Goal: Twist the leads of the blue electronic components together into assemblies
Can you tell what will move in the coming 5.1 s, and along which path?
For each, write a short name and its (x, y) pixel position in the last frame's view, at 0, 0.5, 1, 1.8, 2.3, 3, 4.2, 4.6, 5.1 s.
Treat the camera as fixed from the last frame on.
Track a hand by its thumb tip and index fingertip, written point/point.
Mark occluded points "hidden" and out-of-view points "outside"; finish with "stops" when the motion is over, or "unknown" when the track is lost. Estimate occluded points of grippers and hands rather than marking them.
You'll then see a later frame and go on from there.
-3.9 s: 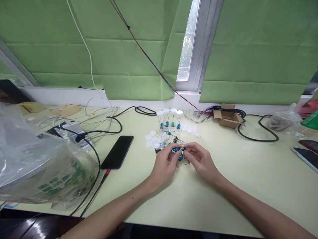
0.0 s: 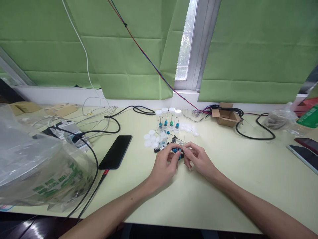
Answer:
right hand: (184, 149)/(183, 154) (184, 149)/(186, 158) (185, 146)/(185, 158) (184, 148)/(184, 158) (184, 149)/(186, 160) (185, 147)/(187, 165) (184, 147)/(188, 165) (184, 149)/(184, 156) (183, 150)/(184, 158)

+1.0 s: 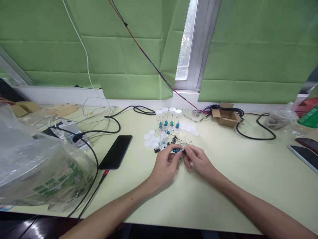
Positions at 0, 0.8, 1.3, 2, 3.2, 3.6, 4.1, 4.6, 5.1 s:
right hand: (185, 146)/(185, 158) (184, 148)/(184, 158) (184, 150)/(187, 160) (185, 147)/(188, 165) (185, 148)/(189, 165) (185, 149)/(185, 156) (184, 150)/(185, 158) (185, 147)/(188, 163) (182, 152)/(181, 150)

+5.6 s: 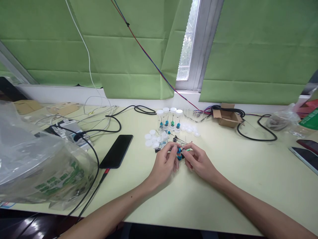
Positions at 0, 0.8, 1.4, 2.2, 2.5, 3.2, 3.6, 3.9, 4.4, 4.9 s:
right hand: (184, 151)/(183, 154) (185, 148)/(189, 162) (182, 153)/(181, 152) (185, 148)/(188, 163) (183, 151)/(181, 151) (183, 151)/(183, 156) (184, 149)/(190, 162) (185, 148)/(190, 163) (182, 153)/(181, 152) (183, 151)/(184, 158)

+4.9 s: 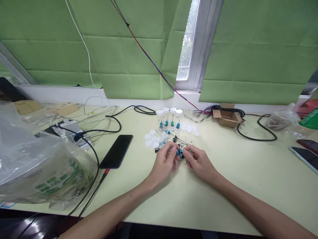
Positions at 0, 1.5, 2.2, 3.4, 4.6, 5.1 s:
right hand: (183, 151)/(184, 158) (184, 150)/(183, 157) (182, 152)/(180, 150) (184, 150)/(189, 163) (181, 154)/(179, 153) (182, 152)/(186, 163)

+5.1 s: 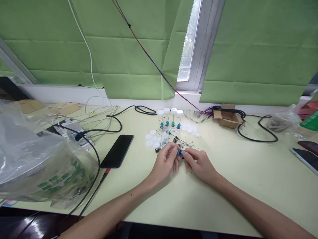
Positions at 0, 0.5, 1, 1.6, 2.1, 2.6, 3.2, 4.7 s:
right hand: (183, 152)/(187, 163) (182, 154)/(181, 151) (182, 154)/(182, 154) (184, 150)/(190, 165) (182, 153)/(181, 150) (183, 153)/(182, 154) (184, 150)/(187, 161) (183, 152)/(184, 161)

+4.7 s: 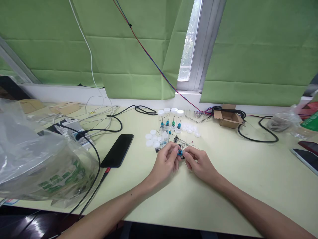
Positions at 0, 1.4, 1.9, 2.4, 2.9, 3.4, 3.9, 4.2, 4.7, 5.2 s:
right hand: (183, 152)/(184, 160) (184, 152)/(185, 160) (183, 153)/(180, 152) (183, 154)/(182, 154) (184, 152)/(187, 162) (183, 152)/(181, 153) (183, 154)/(181, 153) (183, 152)/(182, 158) (183, 152)/(181, 152) (183, 154)/(182, 154)

